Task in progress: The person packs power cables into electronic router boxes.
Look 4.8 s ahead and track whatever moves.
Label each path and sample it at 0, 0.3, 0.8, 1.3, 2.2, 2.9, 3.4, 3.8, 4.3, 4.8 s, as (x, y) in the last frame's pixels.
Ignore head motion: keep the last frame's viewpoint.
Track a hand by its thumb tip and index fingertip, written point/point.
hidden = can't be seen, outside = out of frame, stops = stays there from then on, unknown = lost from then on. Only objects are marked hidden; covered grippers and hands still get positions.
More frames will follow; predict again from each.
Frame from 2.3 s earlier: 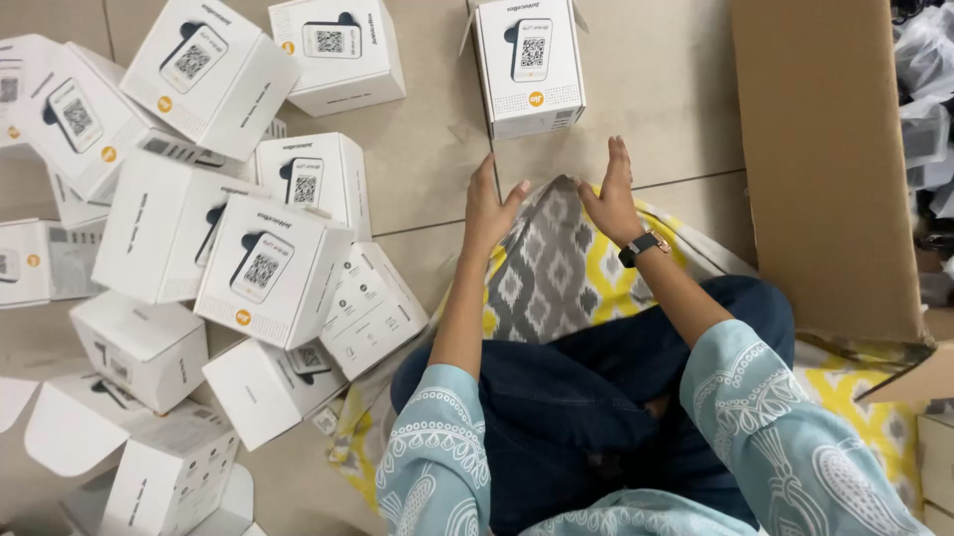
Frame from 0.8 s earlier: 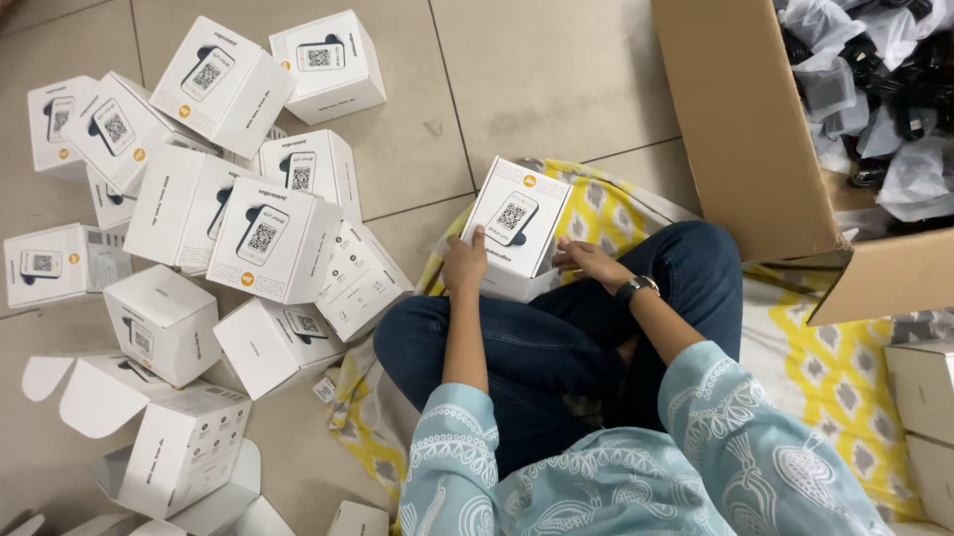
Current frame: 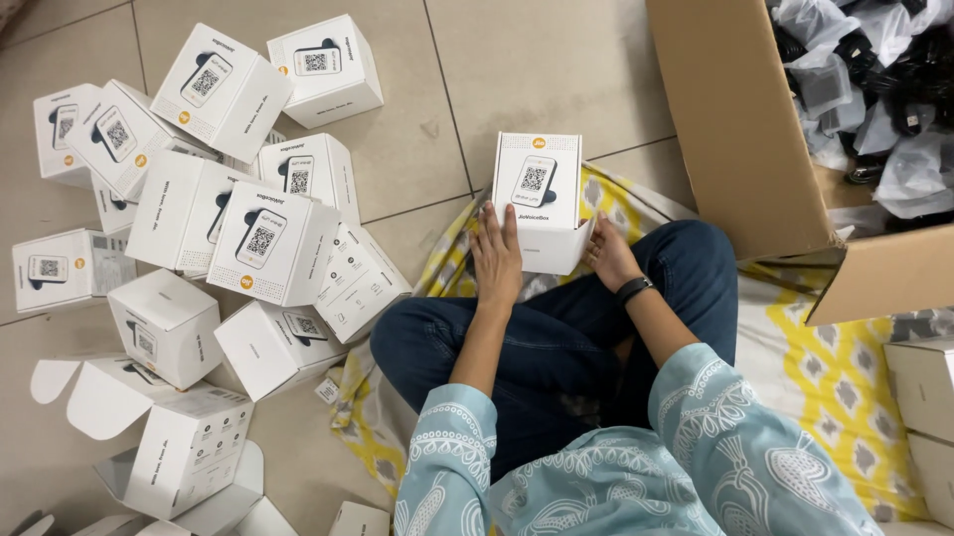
left hand: (512, 247)/(507, 205) (533, 257)/(522, 205) (531, 242)/(508, 224) (545, 258)/(524, 251) (552, 147)/(549, 143) (530, 226)/(523, 166) (534, 215)/(528, 161) (533, 220)/(537, 205) (539, 226)/(541, 222) (538, 228)/(539, 227)
right hand: (604, 211)/(583, 224) (613, 219)/(590, 218) (582, 270)/(571, 268) (541, 265)/(544, 242) (540, 269)/(555, 247) (543, 263)/(554, 253) (547, 261)/(553, 252) (546, 257)/(551, 253) (541, 256)/(548, 249) (541, 257)/(550, 241)

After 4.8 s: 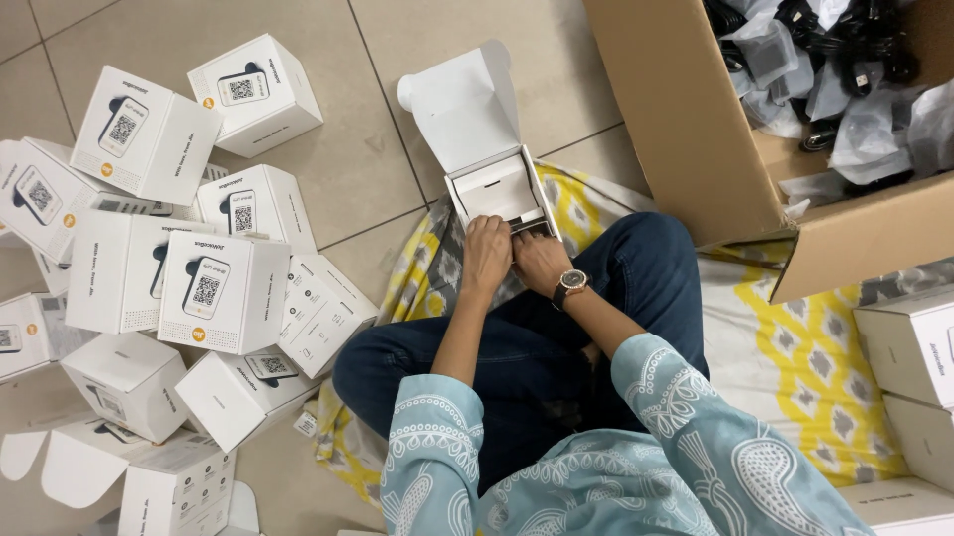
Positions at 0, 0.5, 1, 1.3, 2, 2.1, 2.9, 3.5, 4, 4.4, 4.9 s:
white router box with QR code picture: (501, 201) (501, 203) (497, 209) (495, 211) (484, 213) stops
left hand: (505, 237)/(506, 235) (510, 231)/(505, 213) (507, 236)/(481, 210) (501, 241)/(479, 220) (793, 184)/(757, 203) (796, 183)/(763, 199) (762, 143)/(802, 68) (804, 145)/(800, 119) (797, 137)/(797, 118) (805, 134)/(800, 129) (798, 145)/(803, 126)
right hand: (513, 264)/(520, 247) (512, 269)/(522, 260) (516, 269)/(510, 253) (514, 264)/(507, 248) (828, 93)/(846, 85) (808, 118)/(844, 111) (795, 85)/(814, 69) (828, 81)/(840, 60) (810, 88)/(867, 34) (822, 72)/(871, 32) (872, 33)/(901, 19)

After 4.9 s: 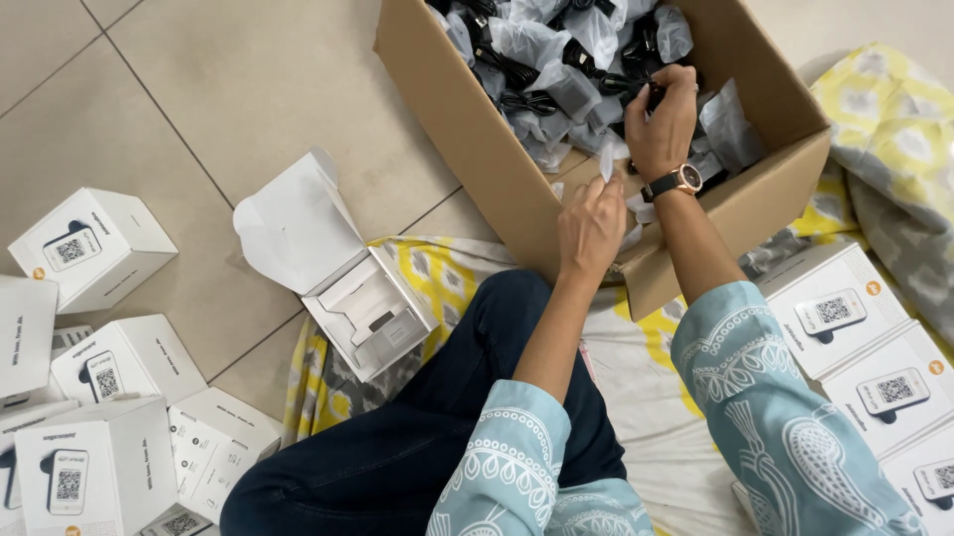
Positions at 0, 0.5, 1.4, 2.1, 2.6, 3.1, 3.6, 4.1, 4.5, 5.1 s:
coiled black power cable: (656, 95) (540, 157) (378, 292) stops
power adapter in translucent bag: (607, 161) (424, 234) (325, 359) (329, 341) (332, 343) (342, 361) (323, 357) (366, 308) (368, 309) (359, 309)
left hand: (619, 192)/(619, 175) (459, 261)/(437, 222) (307, 365)/(313, 343) (372, 367)/(309, 336) (362, 363)/(309, 334) (361, 373)/(318, 340) (354, 353)/(301, 339) (378, 313)/(352, 292) (374, 320)/(355, 290) (357, 316)/(335, 301)
right hand: (645, 89)/(660, 77) (548, 133)/(559, 122) (341, 351)/(353, 360) (350, 360)/(359, 350) (358, 365)/(372, 356) (361, 381)/(379, 350) (377, 339)/(375, 302) (393, 340)/(396, 299) (395, 343)/(390, 305) (397, 342)/(391, 307)

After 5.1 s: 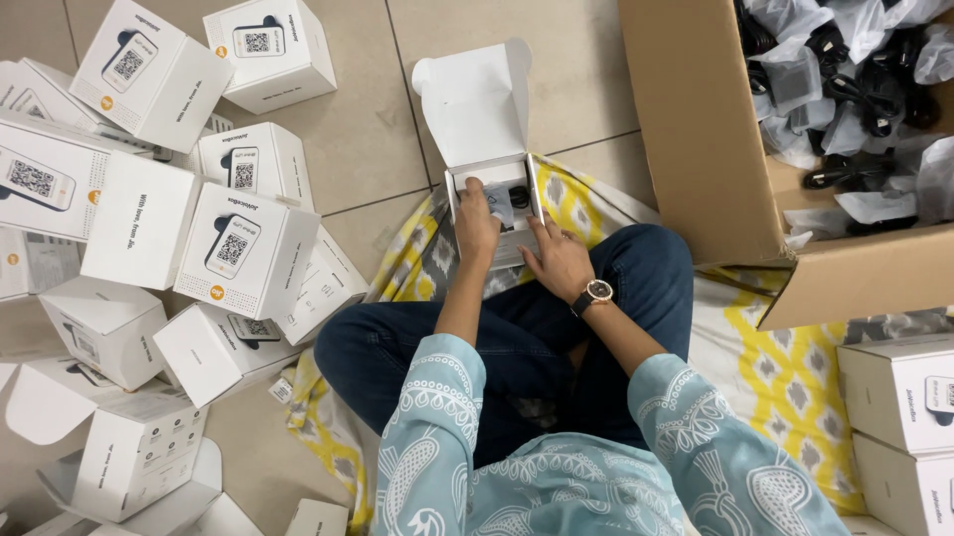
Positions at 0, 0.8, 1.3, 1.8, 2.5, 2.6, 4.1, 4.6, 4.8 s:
left hand: (487, 212)/(476, 189) (493, 220)/(489, 223) (492, 203)/(486, 205) (503, 237)/(496, 224) (510, 220)/(494, 207) (512, 214)/(490, 198) (498, 208)/(500, 169) (479, 220)/(454, 181) (479, 218)/(456, 179)
right hand: (522, 249)/(531, 215) (524, 244)/(547, 196) (524, 245)/(548, 197) (523, 242)/(547, 194) (523, 243)/(549, 195) (524, 244)/(551, 195) (527, 243)/(539, 193) stops

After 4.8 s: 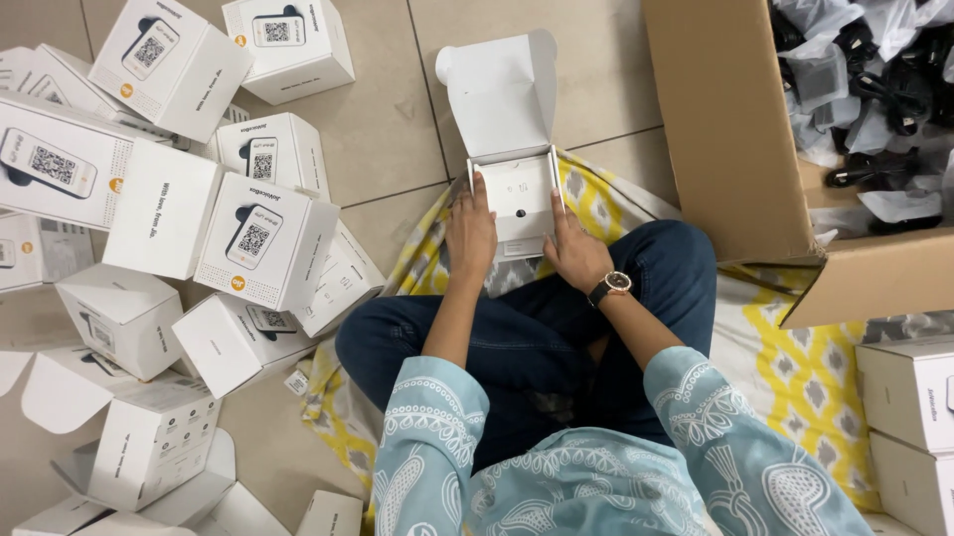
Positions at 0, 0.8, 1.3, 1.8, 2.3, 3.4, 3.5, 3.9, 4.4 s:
left hand: (495, 213)/(473, 173) (507, 191)/(481, 162) (501, 145)/(467, 127) (505, 218)/(474, 195) (506, 243)/(499, 232) (508, 239)/(476, 207) (513, 243)/(468, 210) (505, 246)/(488, 258) (528, 267)/(498, 240)
right hand: (546, 239)/(560, 189) (545, 236)/(562, 187) (544, 237)/(559, 188) (540, 236)/(569, 188) (546, 239)/(557, 227) (558, 218)/(557, 190) (560, 219)/(565, 194) (543, 224)/(558, 233) (546, 225)/(558, 230)

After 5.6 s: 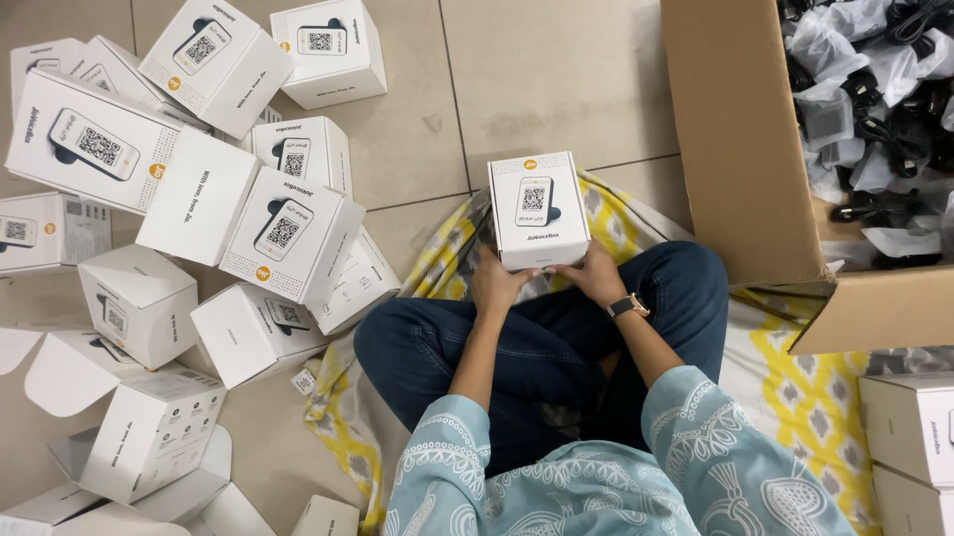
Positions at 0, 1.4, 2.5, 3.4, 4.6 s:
white router box with QR code picture: (537, 210) (565, 202) outside outside outside
left hand: (539, 272)/(495, 252) (537, 258)/(518, 236) (827, 535)/(823, 506) outside/(855, 530) outside
right hand: (549, 270)/(568, 236) (603, 257)/(615, 234) outside outside outside

